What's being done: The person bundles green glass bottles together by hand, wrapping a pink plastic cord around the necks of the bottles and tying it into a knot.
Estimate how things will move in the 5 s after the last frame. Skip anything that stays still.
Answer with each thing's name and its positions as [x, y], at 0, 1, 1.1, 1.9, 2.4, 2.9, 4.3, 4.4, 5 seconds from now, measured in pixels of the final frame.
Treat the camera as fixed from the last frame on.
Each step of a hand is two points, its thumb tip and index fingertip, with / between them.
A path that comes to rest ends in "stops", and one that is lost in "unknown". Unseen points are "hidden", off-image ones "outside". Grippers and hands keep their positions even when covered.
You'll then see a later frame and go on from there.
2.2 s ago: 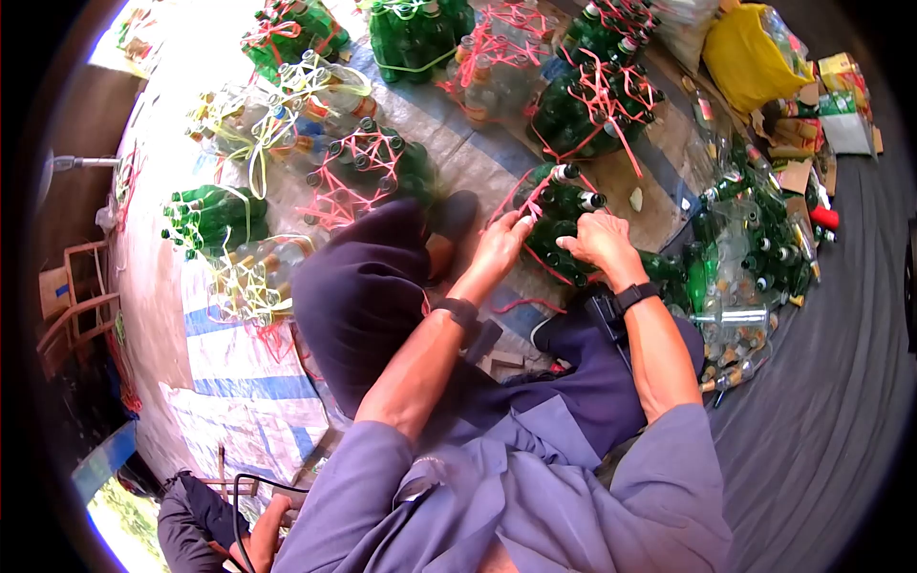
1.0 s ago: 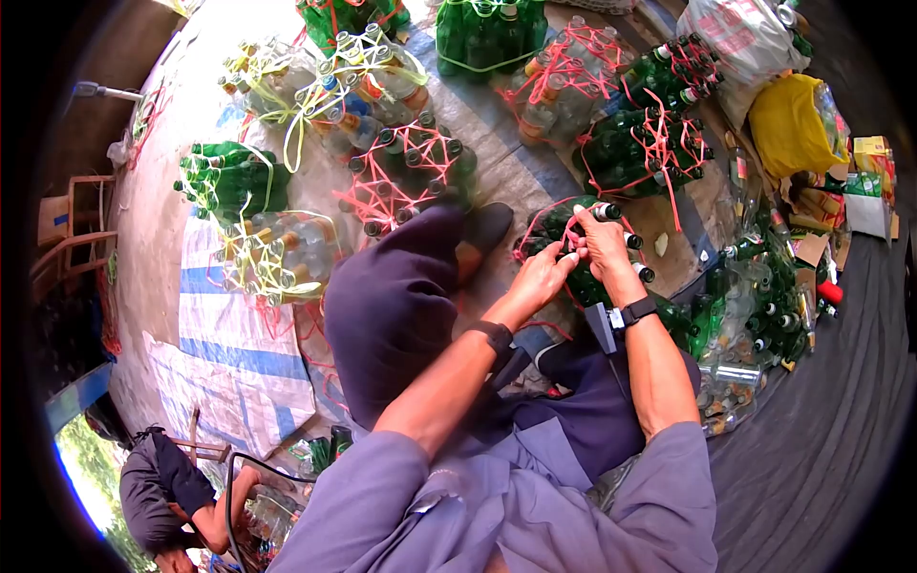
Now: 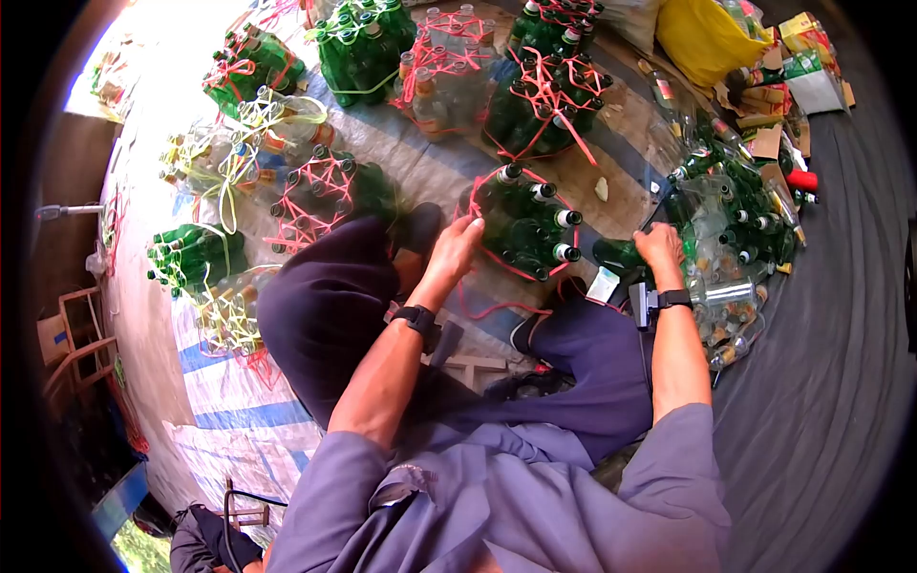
green glass bottle: [625, 255] [672, 203] [671, 197] [550, 216] [522, 207] [513, 218] [517, 235] [515, 237] hidden
right hand: [639, 229]/[653, 225] [714, 207]/[720, 214] [720, 206]/[724, 211] [582, 203]/[598, 200] [533, 189]/[554, 191] [518, 190]/[544, 181] [526, 228]/[536, 228] [523, 235]/[530, 237] [476, 324]/[487, 323]

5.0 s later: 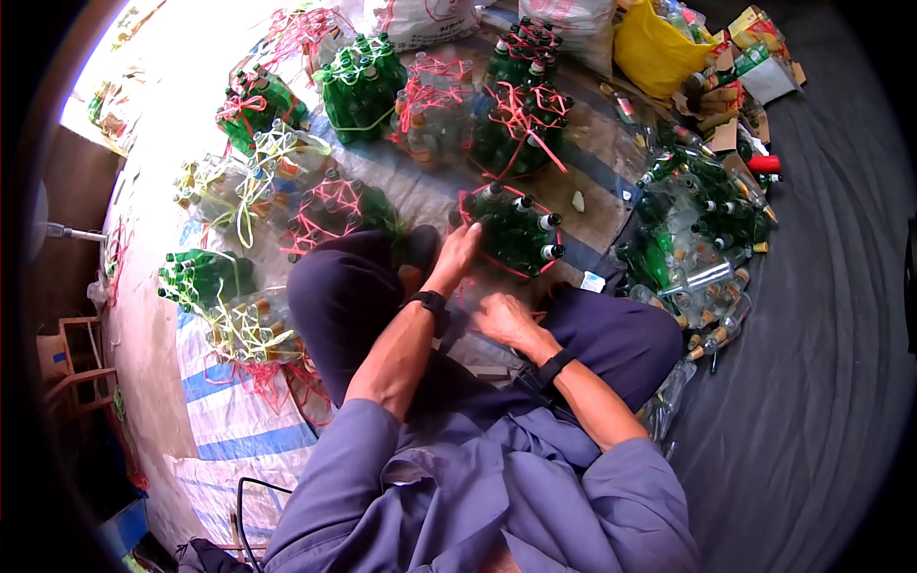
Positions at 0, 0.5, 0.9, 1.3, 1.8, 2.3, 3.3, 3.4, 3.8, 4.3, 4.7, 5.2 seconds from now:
pink plastic cord: [467, 218] [468, 222] [468, 225] [467, 225] [468, 223] [467, 224] [487, 259] [488, 259] [489, 258] [486, 258] [486, 258] [494, 253]
left hand: [476, 221]/[478, 234] [477, 220]/[476, 239] [476, 225]/[476, 238] [476, 224]/[478, 237] [477, 223]/[478, 236] [475, 223]/[475, 233] [488, 195]/[474, 184] stops
right hand: [477, 311]/[486, 313] [464, 344]/[466, 338] [466, 279]/[472, 259] [463, 271]/[460, 265] [473, 261]/[464, 266] [470, 266]/[465, 268] [467, 271]/[464, 285] [468, 270]/[465, 287] [473, 270]/[467, 291] [472, 286]/[469, 287] [486, 274]/[488, 285] [504, 253]/[508, 266]

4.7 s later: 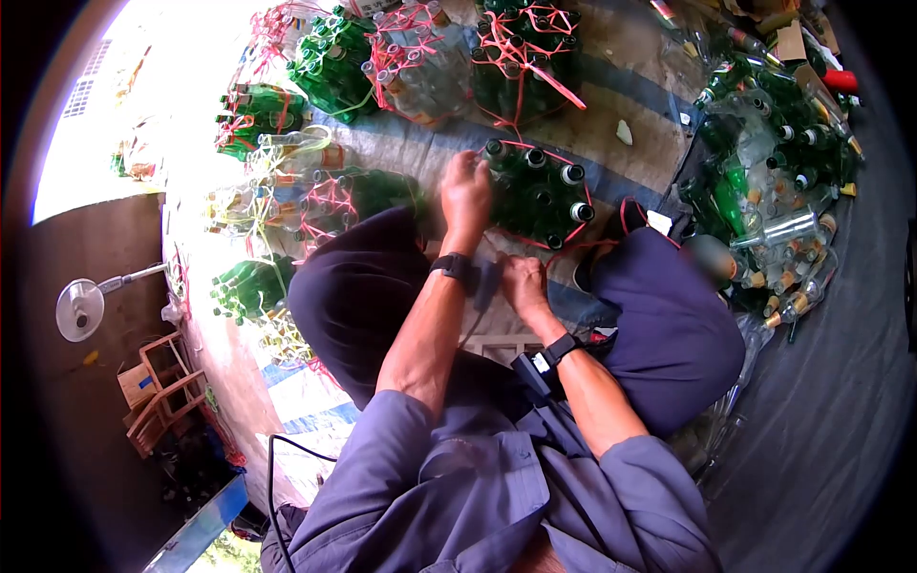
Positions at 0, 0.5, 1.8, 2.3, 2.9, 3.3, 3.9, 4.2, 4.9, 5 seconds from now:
pink plastic cord: [496, 236] [500, 232] [521, 238] [522, 234] [524, 235] [535, 241] [535, 239] [535, 239] [524, 228] [523, 226]
left hand: [484, 158]/[472, 150] [483, 160]/[471, 151] [481, 161]/[470, 150] [481, 164]/[471, 149] [508, 213]/[507, 191] [527, 243]/[542, 224] [530, 233]/[548, 221] [531, 229]/[549, 219] [515, 221]/[515, 213] [511, 216]/[511, 205]
right hand: [498, 255]/[505, 265] [509, 233]/[517, 246] [530, 249]/[526, 254] [525, 234]/[518, 241] [524, 232]/[515, 234] [527, 233]/[526, 241] [529, 225]/[527, 243] [525, 230]/[528, 243] [528, 225]/[514, 246] [532, 225]/[515, 247]

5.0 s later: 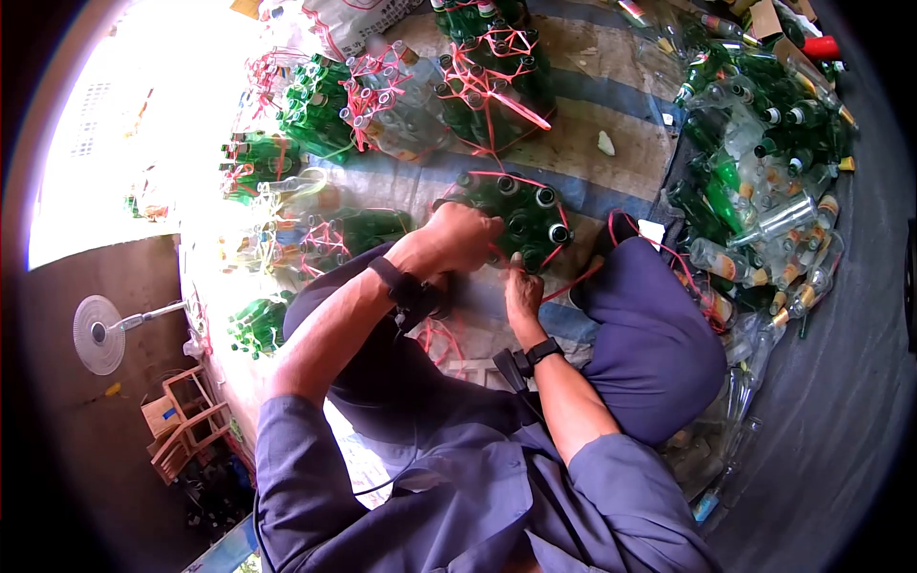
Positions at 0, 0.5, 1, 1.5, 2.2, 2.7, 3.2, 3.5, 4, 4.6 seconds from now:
pink plastic cord: [502, 254] [499, 256] [497, 253] [498, 250] [504, 255] [508, 271] [521, 275] [522, 276] [522, 280] [524, 284]
left hand: [483, 246]/[483, 236] [472, 229]/[472, 219] [464, 214]/[462, 207] [471, 202]/[471, 199] [466, 197]/[473, 193] [499, 269]/[495, 205] [505, 265]/[490, 207] [498, 256]/[487, 205] [496, 253]/[489, 215] [489, 270]/[483, 238]
right hand: [514, 250]/[501, 273] [515, 258]/[512, 278] [515, 268]/[510, 275] [511, 267]/[503, 272] [519, 273]/[514, 280] [526, 279]/[524, 287] [532, 284]/[535, 295] [534, 286]/[538, 298] [535, 290]/[541, 300] [528, 290]/[525, 297]

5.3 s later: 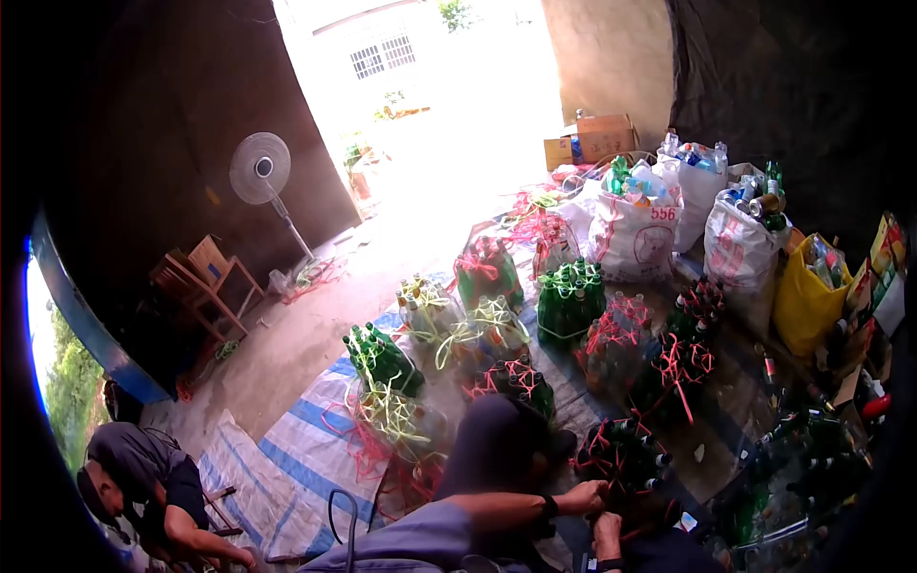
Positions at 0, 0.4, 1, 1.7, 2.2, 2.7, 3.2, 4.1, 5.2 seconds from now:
pink plastic cord: [605, 484] [607, 484] [604, 493] [616, 475] [618, 482] [614, 485] [617, 485] [629, 478] [635, 488]
left hand: [602, 501]/[605, 493] [599, 502]/[601, 496] [590, 516]/[592, 511] [606, 479]/[618, 464] [617, 477]/[632, 435] [614, 470]/[630, 437] stops
right hand: [599, 507]/[595, 511] [595, 516]/[593, 521] [618, 480]/[610, 481] [618, 479]/[610, 484] [617, 479]/[617, 493] [614, 485]/[607, 492] [619, 490]/[611, 495] [638, 477]/[638, 482] [645, 487]/[642, 487]

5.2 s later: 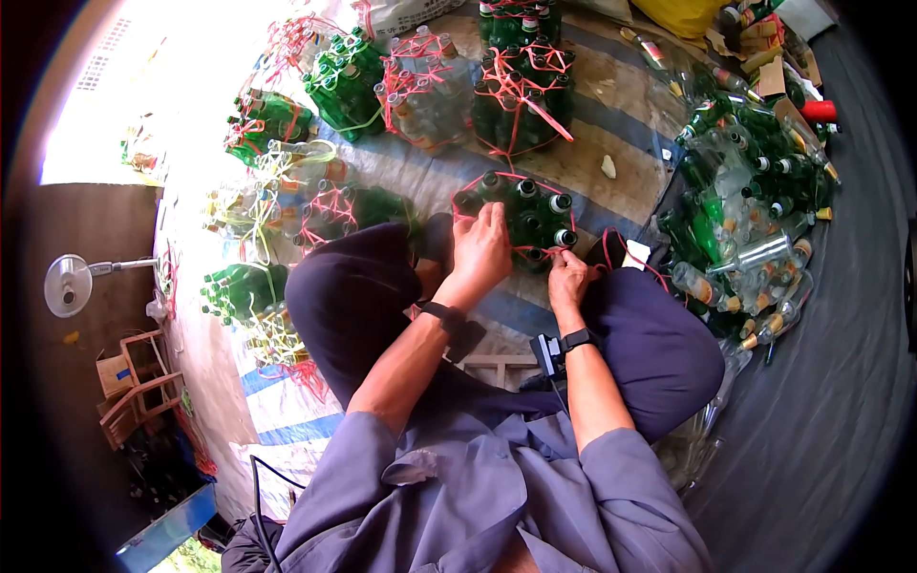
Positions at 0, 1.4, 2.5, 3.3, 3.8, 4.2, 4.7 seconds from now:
bundle of green glass bottles: [519, 219] [532, 213] [539, 212] [539, 212] [539, 212] [529, 217] [525, 220]
left hand: [505, 240]/[499, 200] [537, 255]/[559, 235] [527, 242]/[534, 236] [535, 209]/[540, 209] [532, 206]/[533, 208] [538, 241]/[552, 213] [552, 257]/[543, 205]
right hand: [557, 247]/[553, 246] [542, 239]/[546, 244] [547, 244]/[552, 255] [553, 247]/[548, 253] [554, 253]/[554, 265] [558, 261]/[557, 274] [562, 259]/[564, 274]

